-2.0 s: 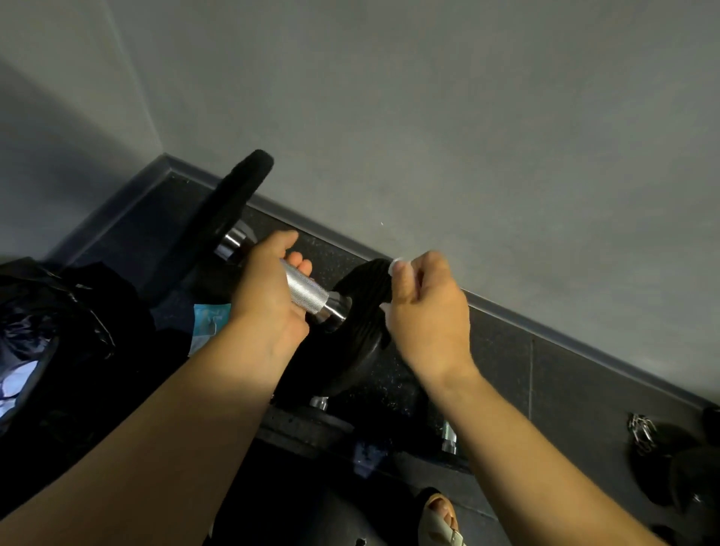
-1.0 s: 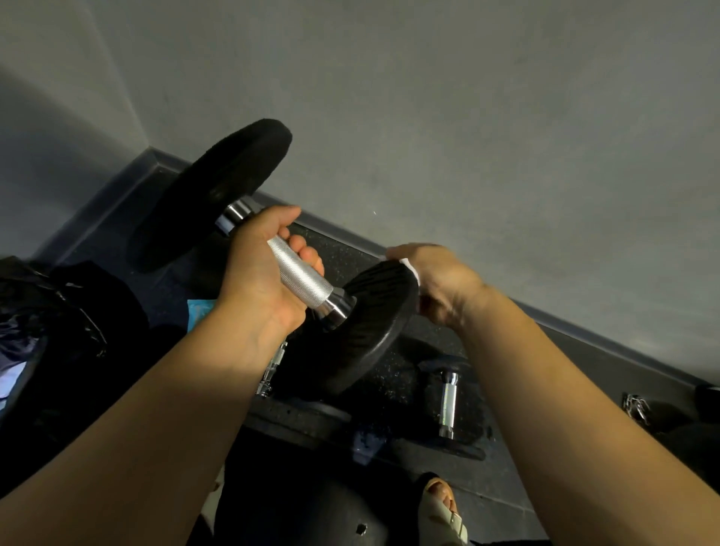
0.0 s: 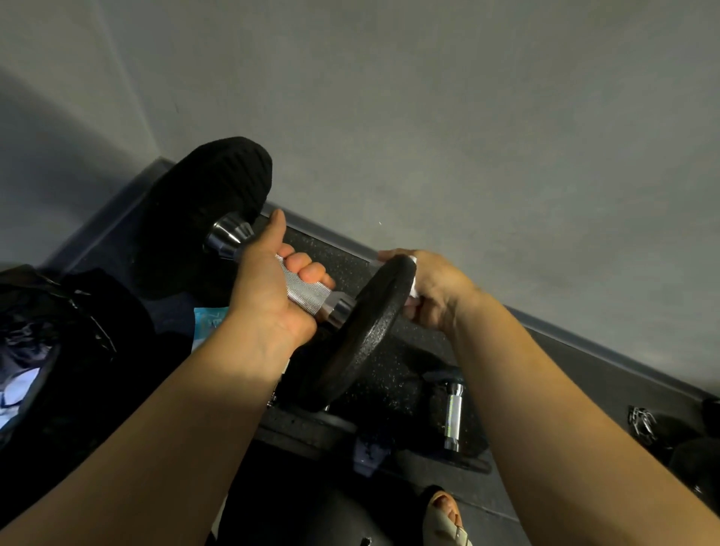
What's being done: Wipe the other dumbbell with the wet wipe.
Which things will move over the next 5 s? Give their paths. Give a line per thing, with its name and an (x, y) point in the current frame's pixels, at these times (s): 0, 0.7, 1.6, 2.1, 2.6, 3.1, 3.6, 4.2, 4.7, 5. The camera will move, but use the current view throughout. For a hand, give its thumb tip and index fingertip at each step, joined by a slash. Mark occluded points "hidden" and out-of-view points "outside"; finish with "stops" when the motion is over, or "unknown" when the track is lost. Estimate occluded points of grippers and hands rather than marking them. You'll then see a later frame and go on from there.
black plate dumbbell with chrome handle: (286, 277) (265, 276) (274, 278) (264, 273) (274, 275) (284, 280) (331, 302) (361, 324) (371, 328) (365, 332)
white wet wipe: (414, 281) (370, 282) (373, 217) (343, 341) (373, 204) (372, 320) (385, 211) (379, 245) (388, 247) (359, 251)
left hand: (284, 207)/(275, 262) (260, 222)/(264, 255) (277, 235)/(295, 258) (263, 229)/(282, 256) (280, 232)/(286, 257) (291, 236)/(292, 261) (356, 265)/(356, 277) (393, 308)/(375, 305) (397, 286)/(390, 301) (389, 307)/(388, 309)
right hand: (385, 265)/(367, 263) (369, 288)/(359, 299) (386, 239)/(376, 245) (347, 351)/(341, 357) (387, 198)/(380, 206) (370, 318)/(366, 325) (390, 231)/(392, 219) (376, 244)/(382, 234) (389, 251)/(397, 235) (364, 246)/(385, 210)

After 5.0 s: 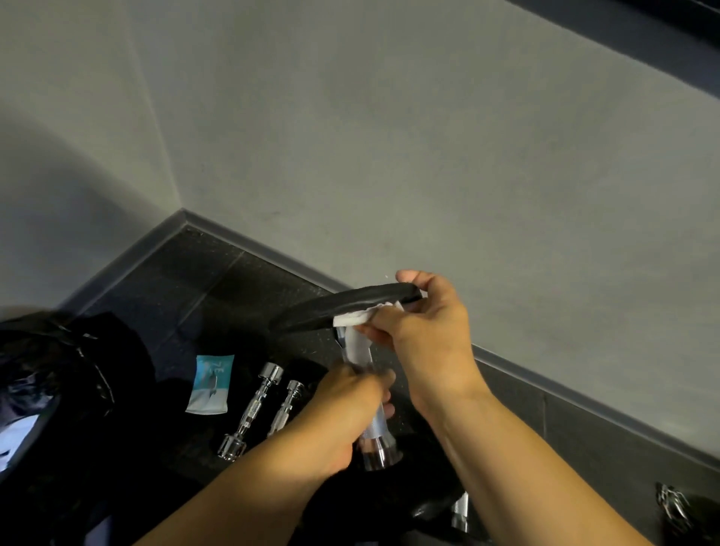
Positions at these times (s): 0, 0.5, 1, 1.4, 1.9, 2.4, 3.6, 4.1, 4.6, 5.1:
black plate dumbbell with chrome handle: (367, 396) (378, 394) (361, 398) (359, 392) (365, 390) (367, 388) (373, 393) (356, 397) (351, 397) (316, 383)
white wet wipe: (363, 316) (396, 311) (357, 320) (372, 310) (383, 314) (379, 320) (416, 316) (387, 307) (415, 321) (395, 350)
left hand: (392, 371)/(391, 372) (404, 391)/(391, 379) (388, 368)/(383, 352) (381, 378)/(369, 371) (392, 367)/(391, 368) (383, 380)/(375, 373) (400, 383)/(390, 372) (383, 337)/(382, 352) (381, 373)/(370, 370) (365, 362)/(362, 360)
right hand: (368, 311)/(389, 277) (382, 320)/(388, 304) (369, 312)/(389, 277) (375, 305)/(388, 283) (390, 311)/(397, 295) (379, 326)/(382, 311) (422, 322)/(404, 308) (408, 296)/(385, 272) (426, 327)/(400, 308) (401, 326)/(384, 312)

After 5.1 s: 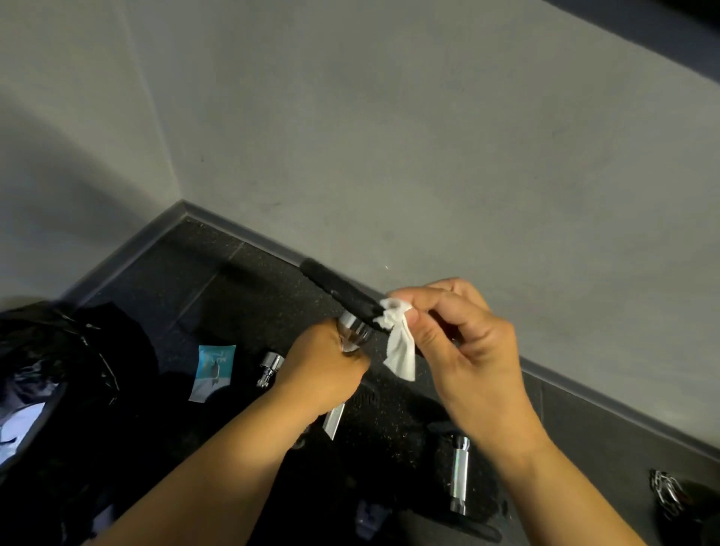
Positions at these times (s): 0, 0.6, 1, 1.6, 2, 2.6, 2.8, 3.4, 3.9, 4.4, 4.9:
black plate dumbbell with chrome handle: (318, 369) (321, 381) (330, 384) (316, 369) (322, 377) (329, 392) (325, 386) (319, 376) (314, 379) (300, 369) (302, 381)
white wet wipe: (397, 334) (354, 279) (404, 302) (393, 305) (389, 286) (348, 268) (398, 298) (432, 342) (428, 360) (393, 310) (403, 305)
left hand: (367, 349)/(363, 346) (374, 367)/(367, 359) (386, 370)/(375, 361) (381, 346)/(369, 351) (394, 358)/(380, 355) (397, 372)/(384, 372) (393, 366)/(383, 367) (385, 352)/(371, 347) (360, 357)/(357, 366) (351, 351)/(348, 350) (357, 367)/(351, 374)
right hand: (403, 311)/(386, 297) (362, 264)/(350, 271) (382, 290)/(383, 296) (406, 327)/(389, 321) (399, 298)/(388, 290) (374, 281)/(357, 267) (408, 312)/(396, 302) (450, 354)/(429, 340) (446, 383)/(431, 357) (392, 344)/(380, 306) (350, 318)/(333, 306)

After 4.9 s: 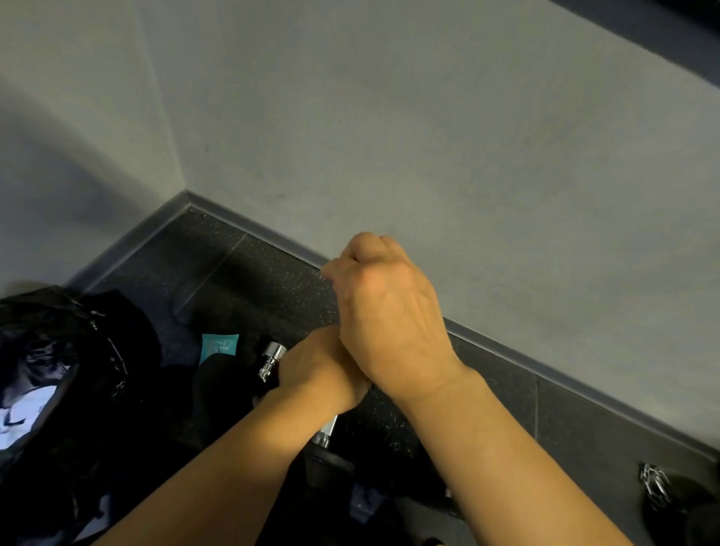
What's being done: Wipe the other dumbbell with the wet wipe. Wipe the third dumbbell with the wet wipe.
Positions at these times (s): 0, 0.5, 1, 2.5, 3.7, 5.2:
black plate dumbbell with chrome handle: (309, 366) (332, 374) (346, 389) (346, 388) (410, 433) (410, 441)
black plate dumbbell with chrome handle: (474, 460) (474, 460) (474, 460) (474, 460) (474, 460) (505, 432)
white wet wipe: (410, 292) (419, 287) (454, 315) (415, 321) (452, 441) (477, 454)
left hand: (362, 354)/(356, 360) (374, 354)/(372, 362) (380, 371)/(377, 363) (400, 366)/(391, 351) (432, 408)/(432, 410) (425, 430)/(408, 419)
right hand: (357, 305)/(342, 294) (408, 325)/(399, 316) (450, 341)/(465, 307) (413, 315)/(404, 333) (457, 425)/(456, 433) (472, 443)/(474, 458)

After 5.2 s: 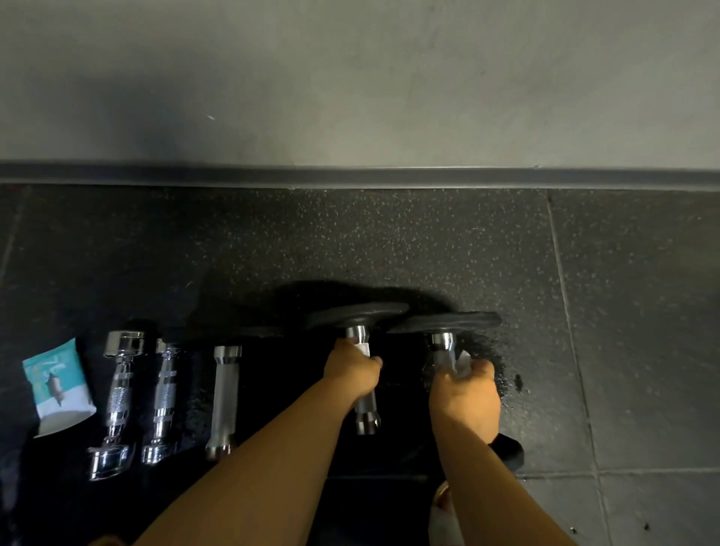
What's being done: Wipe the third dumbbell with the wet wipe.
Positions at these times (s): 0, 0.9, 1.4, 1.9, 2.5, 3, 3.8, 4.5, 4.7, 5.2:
black plate dumbbell with chrome handle: (362, 378) (344, 377) (342, 389) (341, 394) (341, 394) (341, 394) (341, 394) (341, 394) (341, 394) hidden
black plate dumbbell with chrome handle: (450, 385) (458, 384) (467, 386) (466, 384) (477, 381) (324, 522) hidden hidden hidden hidden
left hand: (377, 358)/(354, 346) (352, 374)/(334, 344) (358, 389)/(330, 358) (350, 405)/(311, 358) (181, 461)/(187, 383) unknown
right hand: (450, 352)/(460, 367) (453, 368)/(463, 373) (460, 372)/(464, 378) (449, 382)/(467, 385) (454, 386)/(464, 400) outside unknown

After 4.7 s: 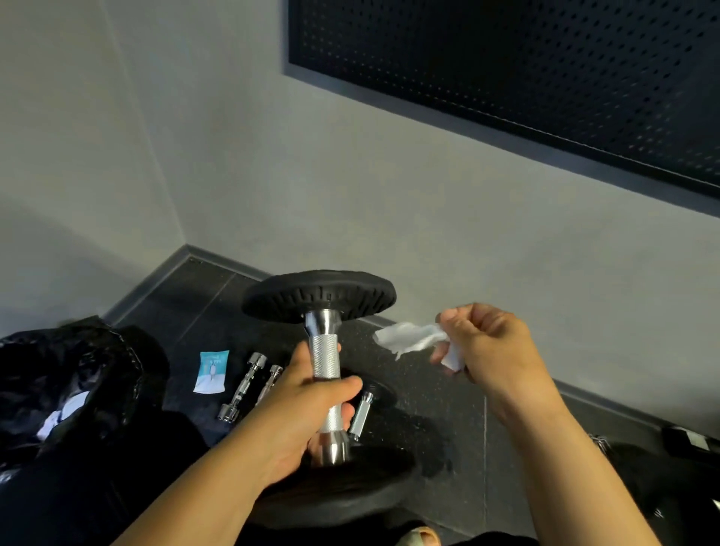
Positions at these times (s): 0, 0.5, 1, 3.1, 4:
black plate dumbbell with chrome handle: (326, 387) (363, 385) (369, 375) (405, 357) (410, 353)
white wet wipe: (416, 339) (357, 324) (364, 302) (418, 283) (403, 259)
left hand: (364, 376)/(350, 341) (393, 372)/(385, 340) (381, 328)/(387, 335) (445, 361)/(434, 331) (428, 322)/(415, 304)
right hand: (443, 310)/(435, 330) (377, 334)/(384, 331) (372, 308)/(394, 363) (387, 273)/(377, 267) (376, 261)/(385, 259)

